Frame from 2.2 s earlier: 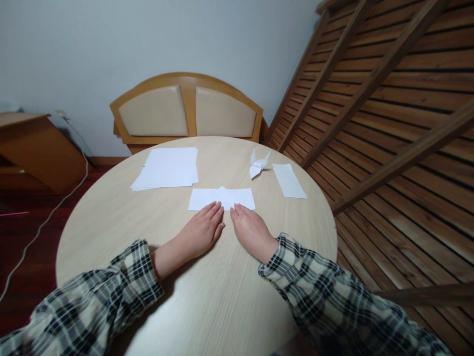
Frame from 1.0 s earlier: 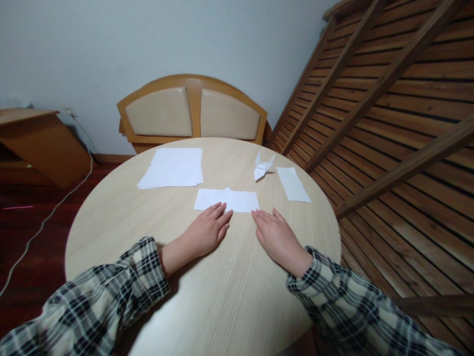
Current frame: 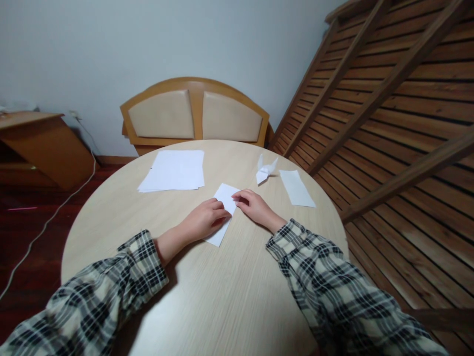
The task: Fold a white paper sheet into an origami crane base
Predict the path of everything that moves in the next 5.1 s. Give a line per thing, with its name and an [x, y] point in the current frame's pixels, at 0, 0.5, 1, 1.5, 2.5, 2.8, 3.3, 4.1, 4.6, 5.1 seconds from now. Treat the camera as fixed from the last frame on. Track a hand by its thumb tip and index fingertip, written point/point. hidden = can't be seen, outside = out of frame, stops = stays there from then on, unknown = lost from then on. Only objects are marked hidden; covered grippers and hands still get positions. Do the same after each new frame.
partly folded white paper sheet: [224, 210] [225, 221] [229, 240] stops
left hand: [228, 218]/[230, 221] [230, 229]/[237, 216] [234, 236]/[235, 225] [234, 239]/[238, 220] [235, 240]/[240, 225] stops
right hand: [237, 202]/[232, 200] [243, 201]/[243, 205] [238, 213]/[234, 215] [238, 216]/[233, 216] [234, 213]/[230, 209] [233, 210]/[230, 208] stops

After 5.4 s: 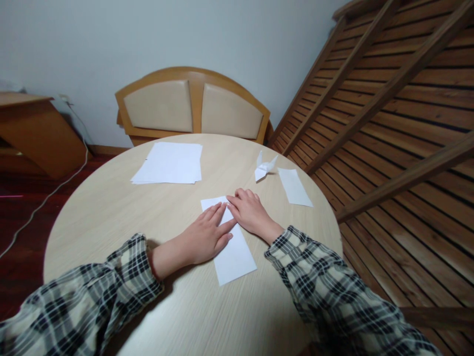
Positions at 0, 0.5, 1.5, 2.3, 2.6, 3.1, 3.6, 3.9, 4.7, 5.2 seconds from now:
partly folded white paper sheet: [226, 235] [227, 235] [220, 226] [221, 226] [221, 226] [220, 224] [220, 225] [220, 225] [215, 218] [215, 218]
left hand: [232, 236]/[236, 221] [232, 235]/[228, 212] [226, 226]/[221, 205] [225, 225]/[221, 205] [226, 225]/[221, 205] [224, 224]/[220, 204] [224, 223]/[221, 203] [224, 223]/[220, 203] [220, 217]/[214, 198] [219, 216]/[213, 197]
right hand: [229, 204]/[227, 201] [234, 208]/[229, 207] [233, 212]/[226, 207] [237, 214]/[227, 213] [237, 214]/[227, 214] stops

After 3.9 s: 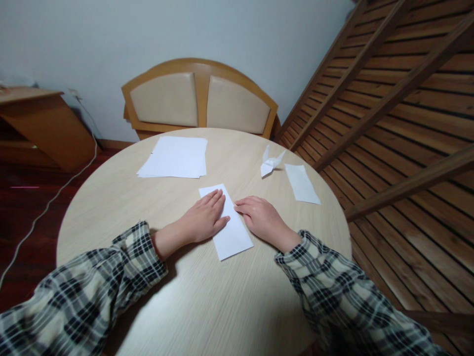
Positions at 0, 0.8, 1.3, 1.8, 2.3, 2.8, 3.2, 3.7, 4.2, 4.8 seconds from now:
partly folded white paper sheet: [224, 220] [220, 213] [220, 213] [218, 210] [207, 203] [207, 203] [210, 204] [216, 210] [219, 213] [211, 204]
left hand: [229, 218]/[225, 198] [225, 212]/[219, 193] [224, 210]/[218, 192] [223, 209]/[217, 192] [213, 200]/[205, 185] [212, 200]/[204, 185] [214, 203]/[207, 186] [221, 209]/[215, 192] [223, 210]/[217, 193] [214, 202]/[207, 186]

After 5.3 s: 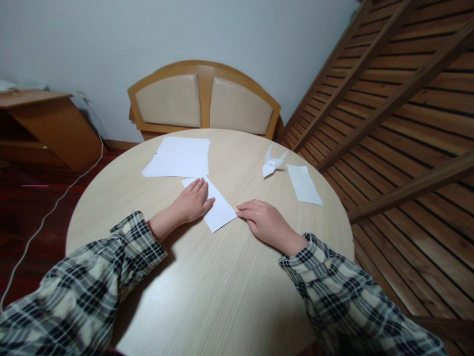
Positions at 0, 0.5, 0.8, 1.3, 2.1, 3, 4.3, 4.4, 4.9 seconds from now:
partly folded white paper sheet: [210, 202] [209, 201] [208, 200] [214, 207] [226, 224] [234, 239] [233, 216] [237, 223] [247, 239]
left hand: [214, 199]/[207, 185] [213, 199]/[206, 185] [212, 198]/[205, 184] [219, 206]/[214, 189] [232, 224]/[233, 202] [241, 240]/[243, 215] [229, 220]/[227, 202] [230, 224]/[235, 207] [225, 233]/[250, 230]
right hand: [246, 216]/[233, 216] [248, 217]/[236, 220] [250, 217]/[243, 224] [244, 216]/[231, 213] [245, 212]/[235, 206] [251, 206]/[243, 202] [237, 219]/[234, 213] [241, 211]/[236, 211] [244, 207]/[235, 204]

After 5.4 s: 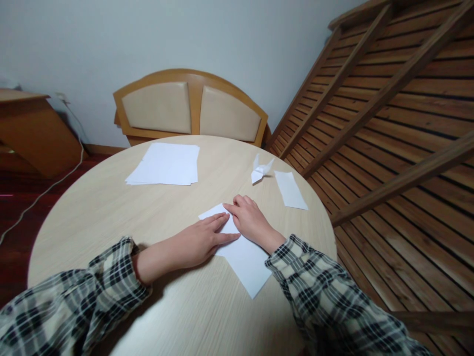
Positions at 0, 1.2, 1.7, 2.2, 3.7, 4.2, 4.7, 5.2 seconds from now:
partly folded white paper sheet: [237, 246] [235, 245] [223, 227] [220, 224] [196, 205] [206, 207] [216, 223] [222, 222]
left hand: [220, 241]/[240, 237] [219, 240]/[238, 235] [216, 228]/[226, 218] [212, 223]/[223, 214] [186, 204]/[196, 197] [202, 210]/[204, 203] [208, 234]/[218, 216] [209, 211]/[207, 213]
right hand: [233, 212]/[223, 207] [237, 214]/[228, 216] [236, 214]/[229, 217] [236, 215]/[229, 217] [239, 216]/[234, 223] [229, 220]/[227, 211] [224, 244]/[218, 221] [224, 239]/[217, 216]

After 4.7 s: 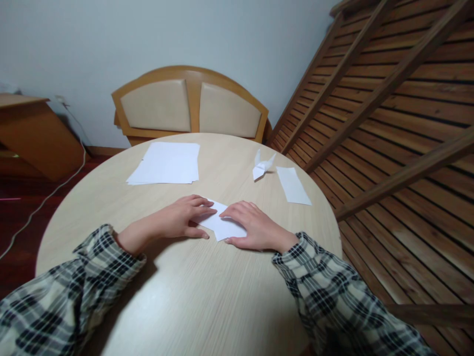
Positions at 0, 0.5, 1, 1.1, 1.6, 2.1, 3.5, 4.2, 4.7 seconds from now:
partly folded white paper sheet: [218, 221] [225, 220] [224, 213] [225, 213] [231, 223] [236, 240] [237, 250] [233, 250] [233, 250]
left hand: [211, 232]/[220, 213] [210, 209]/[209, 211] [211, 201]/[215, 189] [214, 203]/[215, 194] [220, 221]/[222, 208] [225, 238]/[227, 217] [231, 236]/[229, 215] stops
right hand: [227, 242]/[220, 219] [227, 237]/[219, 214] [237, 211]/[226, 205] [237, 208]/[229, 202] [242, 206]/[234, 199] [245, 203]/[241, 197] [246, 204]/[238, 194] [247, 208]/[236, 198] [248, 209]/[236, 199]

